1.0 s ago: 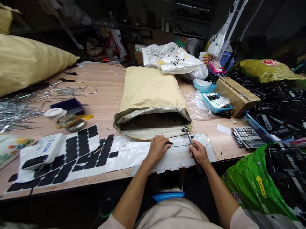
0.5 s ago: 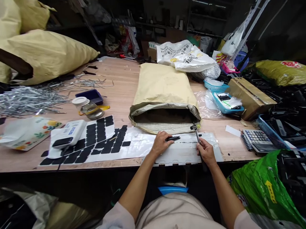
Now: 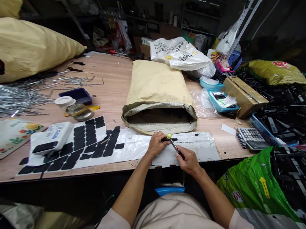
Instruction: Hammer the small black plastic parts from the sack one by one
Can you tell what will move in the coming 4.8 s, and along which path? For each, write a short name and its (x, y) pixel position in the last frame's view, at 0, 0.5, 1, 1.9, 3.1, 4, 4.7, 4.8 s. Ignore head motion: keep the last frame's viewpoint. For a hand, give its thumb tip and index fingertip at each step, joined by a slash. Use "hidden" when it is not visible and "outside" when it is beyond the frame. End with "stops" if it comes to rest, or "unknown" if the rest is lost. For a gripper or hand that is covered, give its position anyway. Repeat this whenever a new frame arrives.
small hammer with yellow tip: (175, 146) (180, 144) (191, 137) (193, 136) (199, 136) (179, 142) (191, 138) (193, 136)
left hand: (170, 141)/(168, 141) (171, 141)/(171, 138) (170, 140)/(170, 138) (176, 183)/(177, 180) (169, 138)/(169, 137) (172, 140)/(172, 135) (171, 138)/(172, 135) (171, 138)/(172, 136)
right hand: (177, 155)/(173, 146) (181, 152)/(179, 144) (190, 143)/(189, 138) (193, 142)/(191, 137) (198, 139)/(196, 135) (181, 150)/(178, 143) (190, 143)/(189, 137) (192, 142)/(190, 137)

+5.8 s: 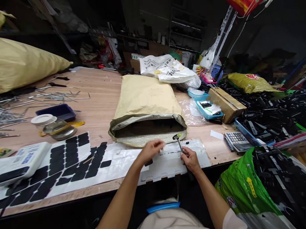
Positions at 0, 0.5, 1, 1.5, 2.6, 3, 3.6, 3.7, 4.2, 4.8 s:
small hammer with yellow tip: (181, 146) (181, 145) (181, 146) (181, 146) (172, 155) (175, 153) (184, 148) (185, 149) (182, 149) (182, 148)
small black plastic part: hidden hidden (155, 127) (155, 135) (162, 150) (164, 150) (164, 149) (163, 150) hidden hidden
right hand: (181, 153)/(178, 148) (180, 152)/(178, 147) (181, 152)/(178, 147) (181, 152)/(179, 147) (174, 163)/(170, 156) (177, 161)/(173, 154) (183, 154)/(181, 149) (184, 154)/(182, 149) (182, 156)/(180, 150) (182, 156)/(180, 149)

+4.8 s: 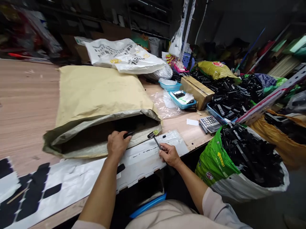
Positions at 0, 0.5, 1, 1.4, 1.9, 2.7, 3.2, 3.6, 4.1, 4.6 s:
small hammer with yellow tip: (158, 144) (158, 143) (150, 152) (140, 159) (146, 155) (155, 143) stops
small black plastic part: (128, 134) (131, 151) (133, 155) (130, 155) (133, 154) (148, 198) hidden hidden hidden hidden
small black plastic part: hidden hidden hidden hidden hidden hidden hidden hidden (122, 135) (134, 153)
left hand: (130, 134)/(128, 132) (135, 152)/(134, 150) (137, 155)/(135, 153) (137, 156)/(133, 156) (137, 155)/(137, 150) (152, 199)/(153, 196) (144, 153)/(143, 154) unknown
right hand: (159, 152)/(156, 145) (159, 151)/(156, 145) (151, 159)/(148, 153) (144, 166)/(139, 164) (149, 163)/(144, 157) (156, 150)/(154, 145) stops

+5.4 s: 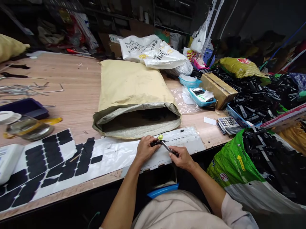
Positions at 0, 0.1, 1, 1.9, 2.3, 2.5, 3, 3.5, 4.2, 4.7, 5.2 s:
small hammer with yellow tip: (167, 147) (170, 145) (176, 135) (176, 135) (176, 135) (177, 135) (177, 134) (176, 139) (169, 141) (174, 138) (178, 133)
small black plastic part: (156, 142) (157, 142) (159, 168) hidden hidden hidden hidden hidden hidden hidden hidden
small black plastic part: hidden hidden hidden hidden hidden (152, 117) (158, 138) (158, 139) (159, 139) (159, 140) (165, 176)
left hand: (160, 144)/(159, 141) (161, 144)/(160, 139) (164, 170)/(165, 165) (153, 122)/(147, 121) unknown
right hand: (170, 154)/(166, 150) (172, 152)/(168, 146) (177, 143)/(175, 137) (177, 143)/(174, 138) (177, 142)/(174, 137) (177, 142)/(175, 137) (177, 143)/(175, 137) (177, 147)/(175, 140) (171, 149)/(167, 142) (176, 145)/(172, 140) (179, 140)/(176, 135)

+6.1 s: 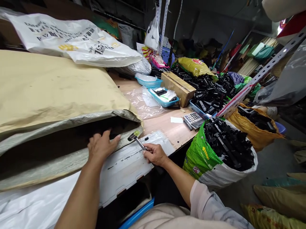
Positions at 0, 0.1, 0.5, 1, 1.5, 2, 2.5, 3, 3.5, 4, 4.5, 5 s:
small hammer with yellow tip: (141, 144) (141, 144) (141, 144) (141, 144) (118, 171) (111, 171) (122, 164) (139, 144) (138, 146) (139, 145) (137, 150) (128, 165)
small black plastic part: hidden hidden (110, 141) (93, 173) (92, 175) (95, 174) (97, 175) (122, 211) hidden hidden hidden hidden
small black plastic part: hidden hidden hidden (92, 143) (92, 143) (92, 143) (92, 143) (92, 143) (92, 143) (98, 146) (114, 166) (112, 165)
right hand: (142, 153)/(139, 147) (142, 153)/(139, 147) (142, 153)/(139, 147) (143, 153)/(140, 147) (125, 180)/(118, 174) (117, 180)/(108, 176) (127, 172)/(121, 167) (140, 152)/(137, 148) (139, 154)/(137, 148) (140, 153)/(136, 148) (139, 158)/(135, 152) (134, 172)/(127, 166)

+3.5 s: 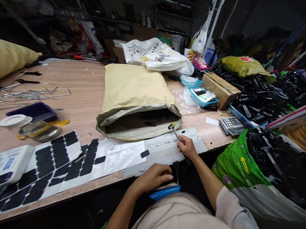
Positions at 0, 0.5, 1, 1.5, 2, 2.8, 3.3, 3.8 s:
small hammer with yellow tip: (177, 135) (177, 134) (176, 138) (169, 147) (174, 145) (178, 137) stops
small black plastic part: (150, 124) (153, 127) (160, 144) (158, 143) (160, 142) (165, 181) hidden hidden
left hand: (171, 176)/(172, 177) (153, 127)/(153, 127) (163, 145)/(161, 142) (163, 145)/(160, 143) (163, 144)/(162, 141) (166, 182)/(167, 179) (153, 126)/(153, 126) unknown
right hand: (177, 141)/(175, 136) (177, 141)/(175, 136) (177, 144)/(174, 138) (173, 154)/(168, 148) (177, 152)/(173, 146) (180, 146)/(177, 140) stops

